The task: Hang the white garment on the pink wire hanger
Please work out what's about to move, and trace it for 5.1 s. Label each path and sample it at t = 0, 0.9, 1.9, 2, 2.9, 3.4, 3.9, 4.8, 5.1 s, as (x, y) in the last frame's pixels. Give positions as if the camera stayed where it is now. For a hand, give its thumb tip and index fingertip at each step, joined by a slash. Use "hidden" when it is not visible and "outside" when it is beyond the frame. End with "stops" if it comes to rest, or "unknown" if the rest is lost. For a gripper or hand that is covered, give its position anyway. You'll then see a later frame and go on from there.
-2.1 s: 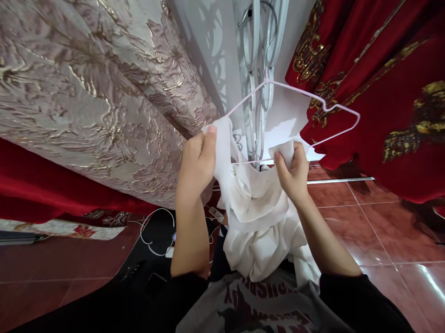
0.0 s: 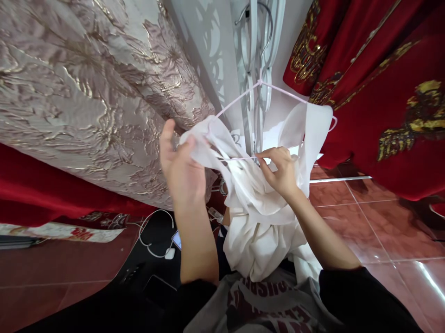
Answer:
white garment: (263, 208) (264, 214) (265, 213) (264, 214) (269, 213) (275, 210) (267, 212) (261, 212) (263, 212)
left hand: (191, 137)/(172, 125) (210, 160)/(215, 160) (218, 160)/(222, 159) (218, 163)/(218, 157) (209, 132)/(216, 133) (207, 133)/(215, 131) (213, 133)/(217, 136) (234, 161)/(231, 164) (227, 155)/(227, 150)
right hand: (262, 160)/(257, 160) (312, 127)/(307, 142) (284, 152)/(282, 153) (280, 151)/(282, 153) (335, 140)/(329, 138) (370, 99)/(380, 111) (358, 85)/(344, 115) (263, 158)/(259, 159) (266, 159)/(261, 160)

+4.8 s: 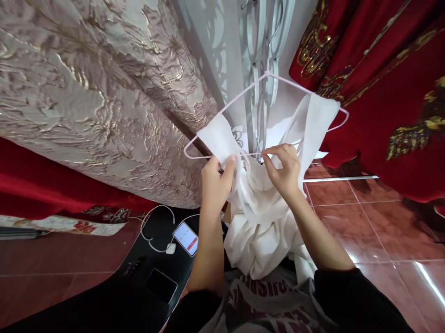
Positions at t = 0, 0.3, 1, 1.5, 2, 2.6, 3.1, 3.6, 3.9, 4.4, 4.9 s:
white garment: (263, 211) (265, 211) (268, 212) (260, 210) (265, 210) (266, 211) (268, 210) (273, 207) (268, 211) (255, 211) (267, 212)
pink wire hanger: (267, 114) (267, 114) (264, 114) (263, 115) (258, 114) (258, 115) (260, 116) (264, 115) (269, 115) (274, 113) (270, 111)
left hand: (236, 158)/(233, 161) (230, 151)/(229, 146) (220, 145)/(225, 140) (190, 171)/(182, 165) (225, 156)/(221, 158) (225, 156)/(223, 159) (226, 157)/(223, 158) (229, 155)/(226, 157) (238, 160)/(234, 160) (183, 129)/(198, 130) unknown
right hand: (267, 155)/(263, 156) (269, 156)/(264, 157) (269, 157)/(263, 157) (270, 160)/(260, 157) (320, 142)/(329, 128) (326, 116)/(313, 133) (331, 109)/(329, 129) unknown

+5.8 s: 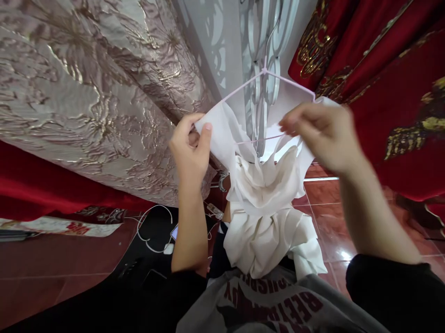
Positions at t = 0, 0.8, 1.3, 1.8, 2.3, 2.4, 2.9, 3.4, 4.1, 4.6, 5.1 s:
white garment: (266, 205) (255, 209) (261, 210) (267, 210) (271, 209) (271, 209) (278, 204) (268, 213) (260, 214) (270, 211) (274, 210)
pink wire hanger: (261, 106) (268, 110) (264, 113) (261, 114) (264, 113) (262, 113) (264, 114) (269, 114) (277, 114) (265, 110) (267, 112)
left hand: (211, 125)/(208, 122) (229, 129)/(229, 134) (192, 156)/(197, 149) (200, 153)/(215, 159) (201, 152)/(215, 158) (199, 151)/(212, 158) (202, 152)/(213, 157) (216, 155)/(225, 160) (209, 113)/(218, 140) (213, 121)/(209, 136) (216, 123)/(209, 138)
right hand: (289, 120)/(281, 128) (259, 152)/(260, 154) (259, 156)/(257, 157) (307, 136)/(324, 131) unknown

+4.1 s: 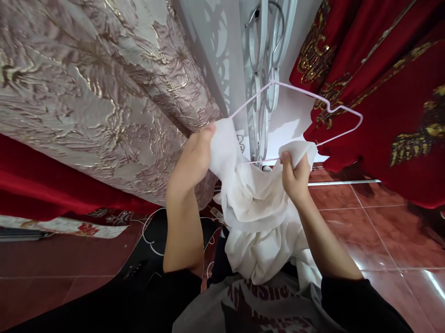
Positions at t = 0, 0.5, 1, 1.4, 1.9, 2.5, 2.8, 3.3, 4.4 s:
white garment: (261, 217) (271, 215) (275, 213) (270, 215) (270, 218) (266, 207) (263, 208) stops
pink wire hanger: (277, 120) (266, 117) (268, 119) (268, 121) (272, 122) (266, 112) (266, 113) (271, 116) (269, 118)
left hand: (212, 120)/(221, 146) (216, 128)/(213, 141) (219, 130)/(212, 143) (215, 125)/(212, 140) (217, 126)/(212, 140) (221, 137)/(208, 127) (230, 144)/(201, 127) (225, 148)/(207, 145) (231, 141)/(216, 128)
right hand: (287, 153)/(284, 158) (346, 137)/(345, 131) (341, 112)/(329, 107) (361, 113)/(341, 129) (349, 143)/(346, 140) (318, 156)/(330, 142) (252, 149)/(251, 149) (255, 155)/(254, 157) (253, 158)/(253, 160)

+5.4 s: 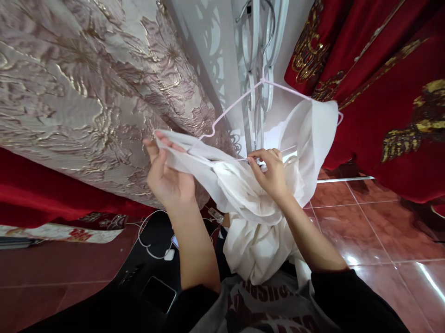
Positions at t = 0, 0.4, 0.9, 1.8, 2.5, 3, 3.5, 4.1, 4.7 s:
white garment: (259, 211) (261, 213) (263, 215) (274, 213) (258, 216) (268, 218) (278, 213) (263, 209) (262, 210)
pink wire hanger: (263, 118) (263, 119) (258, 119) (265, 119) (272, 118) (269, 119) (270, 119) (259, 110) (264, 117)
left hand: (168, 153)/(157, 148) (209, 162)/(211, 158) (202, 156)/(211, 164) (210, 155)/(215, 162) (190, 162)/(178, 144) (221, 133)/(213, 137) (218, 131)/(221, 133) (211, 137)/(204, 123) (225, 152)/(221, 156)

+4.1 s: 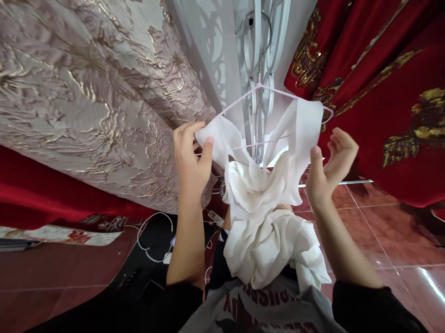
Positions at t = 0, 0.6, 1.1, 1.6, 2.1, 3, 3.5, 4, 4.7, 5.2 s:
white garment: (264, 211) (263, 212) (267, 215) (261, 217) (265, 215) (275, 215) (265, 219) (260, 219) (276, 214) (267, 217)
pink wire hanger: (260, 115) (265, 121) (262, 123) (257, 124) (258, 125) (265, 124) (274, 123) (275, 123) (266, 125) (263, 123)
left hand: (214, 140)/(207, 127) (227, 155)/(223, 159) (189, 143)/(192, 148) (210, 165)/(212, 161) (218, 167)/(221, 170) (220, 163)/(222, 165) (212, 176)/(216, 174) unknown
right hand: (314, 149)/(324, 135) (260, 159)/(257, 155) (262, 160)/(258, 160) (259, 165)/(251, 161) (312, 137)/(303, 138) (346, 163)/(335, 159) (296, 155)/(285, 160) (292, 158)/(284, 169) (360, 111)/(349, 113) (322, 131)/(314, 125)

